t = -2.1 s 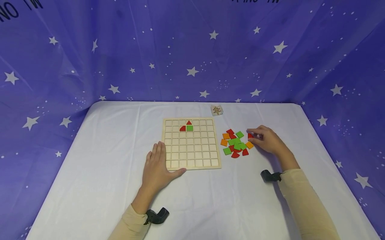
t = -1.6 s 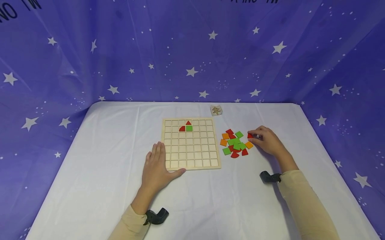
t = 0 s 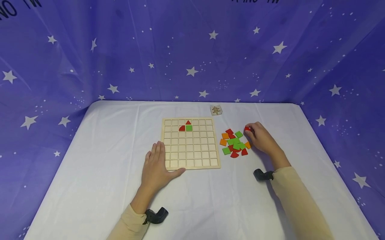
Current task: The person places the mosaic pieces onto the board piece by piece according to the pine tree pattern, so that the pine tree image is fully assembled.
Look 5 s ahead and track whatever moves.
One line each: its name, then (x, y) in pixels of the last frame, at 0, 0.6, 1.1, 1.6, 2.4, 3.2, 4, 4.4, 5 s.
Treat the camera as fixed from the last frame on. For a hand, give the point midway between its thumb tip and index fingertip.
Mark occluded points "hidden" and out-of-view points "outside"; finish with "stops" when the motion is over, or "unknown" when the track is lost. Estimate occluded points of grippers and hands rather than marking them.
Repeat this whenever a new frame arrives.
red quarter-circle tile: (247, 129) (210, 121) (196, 126) stops
right hand: (245, 130) (207, 122) (193, 127) (192, 128) (192, 128) (192, 129) (207, 131) (226, 132) (231, 130)

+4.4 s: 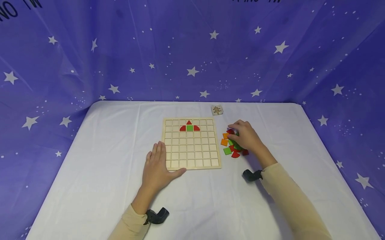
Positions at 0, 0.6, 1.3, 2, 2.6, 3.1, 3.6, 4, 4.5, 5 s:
red quarter-circle tile: (230, 131) (230, 131) (230, 131) (233, 129) (233, 128) (233, 128) (232, 127) (231, 127) (221, 124) (193, 126)
right hand: (227, 132) (232, 130) (230, 130) (232, 129) (233, 128) (233, 128) (231, 128) (230, 128) (220, 126) (191, 128)

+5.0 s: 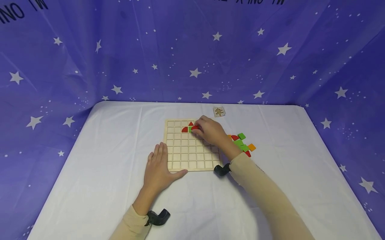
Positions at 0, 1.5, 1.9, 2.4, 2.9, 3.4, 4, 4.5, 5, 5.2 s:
red quarter-circle tile: (195, 127) (178, 135) stops
right hand: (193, 129) (176, 137) (175, 138) (175, 138) (176, 137) (177, 137) (178, 136) (197, 137) (227, 137) (229, 138)

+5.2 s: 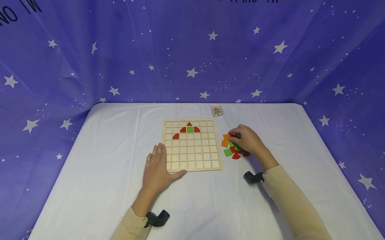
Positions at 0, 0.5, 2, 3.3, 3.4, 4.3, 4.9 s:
green square tile: (238, 148) (238, 148) (238, 146) (238, 143) (237, 143) (213, 135) (187, 132)
right hand: (227, 137) (227, 133) (238, 144) (236, 144) (236, 144) (210, 136) (185, 133)

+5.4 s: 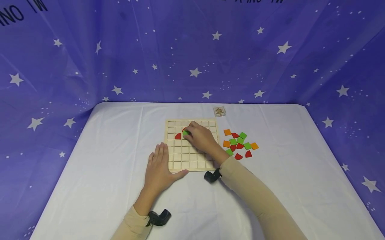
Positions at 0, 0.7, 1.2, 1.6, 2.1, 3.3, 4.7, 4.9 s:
orange square tile: (227, 132) (227, 132) (227, 132) (227, 132) (227, 132) (227, 132) (216, 131) (207, 132)
right hand: (182, 134) (182, 136) (182, 136) (182, 136) (182, 137) (225, 133) (214, 132) (205, 133)

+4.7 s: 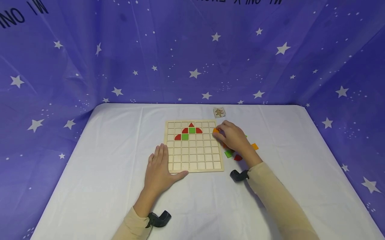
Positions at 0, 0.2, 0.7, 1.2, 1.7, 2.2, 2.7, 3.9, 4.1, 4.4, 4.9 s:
orange square tile: (216, 131) (207, 132) (193, 136) stops
right hand: (214, 133) (205, 134) (191, 137) (190, 138) (189, 139) (189, 140) (201, 136) (245, 134) (246, 134) (248, 133) (250, 134)

